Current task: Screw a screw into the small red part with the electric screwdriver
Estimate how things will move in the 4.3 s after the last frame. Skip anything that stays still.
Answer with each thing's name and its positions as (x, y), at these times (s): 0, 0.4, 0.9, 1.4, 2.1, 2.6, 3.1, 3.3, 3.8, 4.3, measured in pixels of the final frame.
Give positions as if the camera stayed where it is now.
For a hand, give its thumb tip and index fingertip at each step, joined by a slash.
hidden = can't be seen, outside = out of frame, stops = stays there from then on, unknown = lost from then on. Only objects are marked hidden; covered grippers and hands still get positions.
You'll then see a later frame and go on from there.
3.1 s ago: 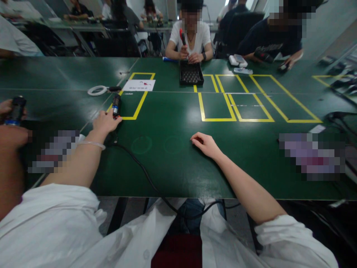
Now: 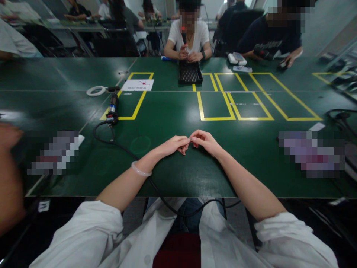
black and blue electric screwdriver: (113, 106) (113, 106) (113, 106) (113, 106) (113, 104) (112, 106) (117, 110) (127, 115) (165, 125) (186, 129)
left hand: (192, 141)/(187, 147) (189, 140)/(186, 141) (190, 140)/(185, 141) (188, 137)/(186, 140) (125, 120)/(116, 113) (119, 123)/(110, 113) (127, 125)/(116, 117) (136, 131)/(127, 122) (168, 146)/(165, 129) (184, 152)/(183, 134)

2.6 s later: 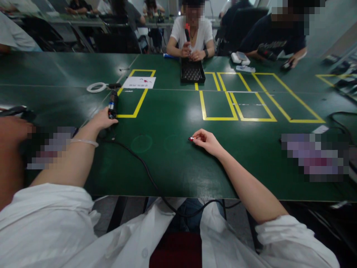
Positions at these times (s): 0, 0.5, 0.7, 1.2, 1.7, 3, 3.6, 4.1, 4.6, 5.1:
black and blue electric screwdriver: (113, 103) (118, 108) (128, 113) (168, 124) (189, 129) (189, 128) (190, 127) (162, 117) (120, 106) (114, 102)
small red part with metal clip: (191, 138) (191, 139) (192, 139) (191, 140) (190, 144) (189, 145) (188, 143) (157, 134) (141, 127) (126, 121)
left hand: (120, 121)/(111, 111) (128, 123)/(117, 114) (137, 129)/(128, 119) (170, 145)/(167, 128) (185, 152)/(185, 133) (187, 152)/(187, 133) (191, 145)/(188, 129) (162, 134)/(158, 121) (123, 115)/(116, 109) (117, 113)/(111, 108)
right hand: (193, 141)/(193, 138) (192, 141)/(194, 138) (193, 141)/(194, 138) (192, 142)/(193, 138) (192, 146)/(192, 142) (190, 146)/(190, 146) (193, 140)/(191, 142) (194, 139)/(192, 140) (193, 139)/(192, 141) (192, 138)/(194, 143)

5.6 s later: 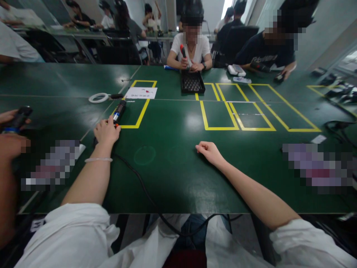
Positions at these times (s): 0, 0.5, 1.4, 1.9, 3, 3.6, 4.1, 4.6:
small red part with metal clip: (116, 126) (115, 125) (195, 147) stops
left hand: (122, 125)/(112, 118) (119, 127)/(112, 123) (197, 145)/(199, 138) (196, 148)/(195, 146) (195, 150)/(195, 149) (191, 143)/(192, 140) (126, 126)/(110, 118) (122, 129)/(111, 121)
right hand: (195, 146)/(199, 154) (197, 147)/(200, 154) (196, 151)/(196, 148) stops

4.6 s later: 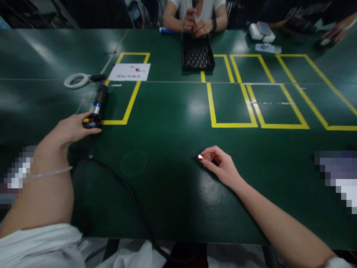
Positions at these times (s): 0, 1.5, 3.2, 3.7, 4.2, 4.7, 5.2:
black and blue electric screwdriver: (98, 106) (199, 131) hidden (102, 99) (99, 99) (101, 101) (101, 101)
small red part with metal clip: (200, 157) (201, 152) hidden (97, 115) (126, 126) (159, 139) (198, 154)
left hand: (106, 126)/(91, 114) (199, 163)/(198, 140) unknown

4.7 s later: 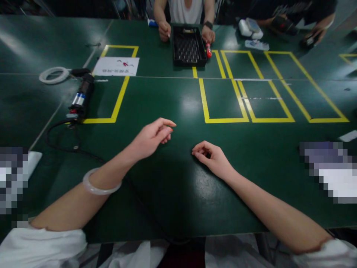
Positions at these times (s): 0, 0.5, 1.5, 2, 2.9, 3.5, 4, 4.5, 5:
black and blue electric screwdriver: (81, 96) (81, 96) (81, 96) (81, 96) (81, 96) (81, 96) (100, 98) (113, 100) (188, 123)
small red part with metal clip: (152, 137) (193, 150) (195, 148) (196, 150) (195, 148) (196, 147) (195, 148) (194, 149) (197, 146)
left hand: (171, 129)/(175, 126) (192, 143)/(197, 137) (195, 153)/(196, 147) (196, 153)/(195, 148) (195, 151)/(194, 148) (137, 113)/(130, 99) unknown
right hand: (195, 154)/(193, 152) (193, 155)/(194, 151) (197, 151)/(197, 146) (198, 150)/(197, 147) (197, 153)/(197, 147) (198, 151)/(197, 145) (197, 152)/(196, 146) (197, 152)/(196, 147) (199, 150)/(201, 147)

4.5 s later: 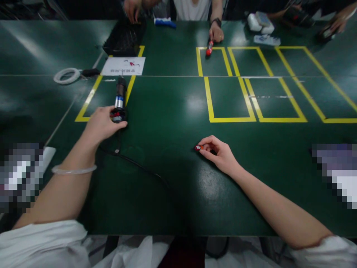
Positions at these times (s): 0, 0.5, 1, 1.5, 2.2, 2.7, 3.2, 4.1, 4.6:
black and blue electric screwdriver: (120, 99) (191, 122) (201, 127) (202, 126) (138, 110) (90, 99) (91, 100) (95, 101) (95, 101)
small red part with metal clip: (198, 148) (200, 146) (199, 147) (196, 148) (129, 130) (81, 117) (118, 128) (198, 153) (199, 152)
left hand: (131, 121)/(119, 108) (190, 152)/(188, 129) (197, 159)/(196, 134) (203, 150)/(197, 128) (140, 130)/(131, 113) (98, 117)/(81, 108) unknown
right hand: (200, 151)/(200, 146) (203, 149)/(204, 146) (202, 151)/(201, 151) (205, 150)/(202, 149) (205, 151)/(201, 151) (204, 151)/(200, 152) (204, 151)/(200, 151) (199, 158)/(197, 154) (200, 156)/(200, 152)

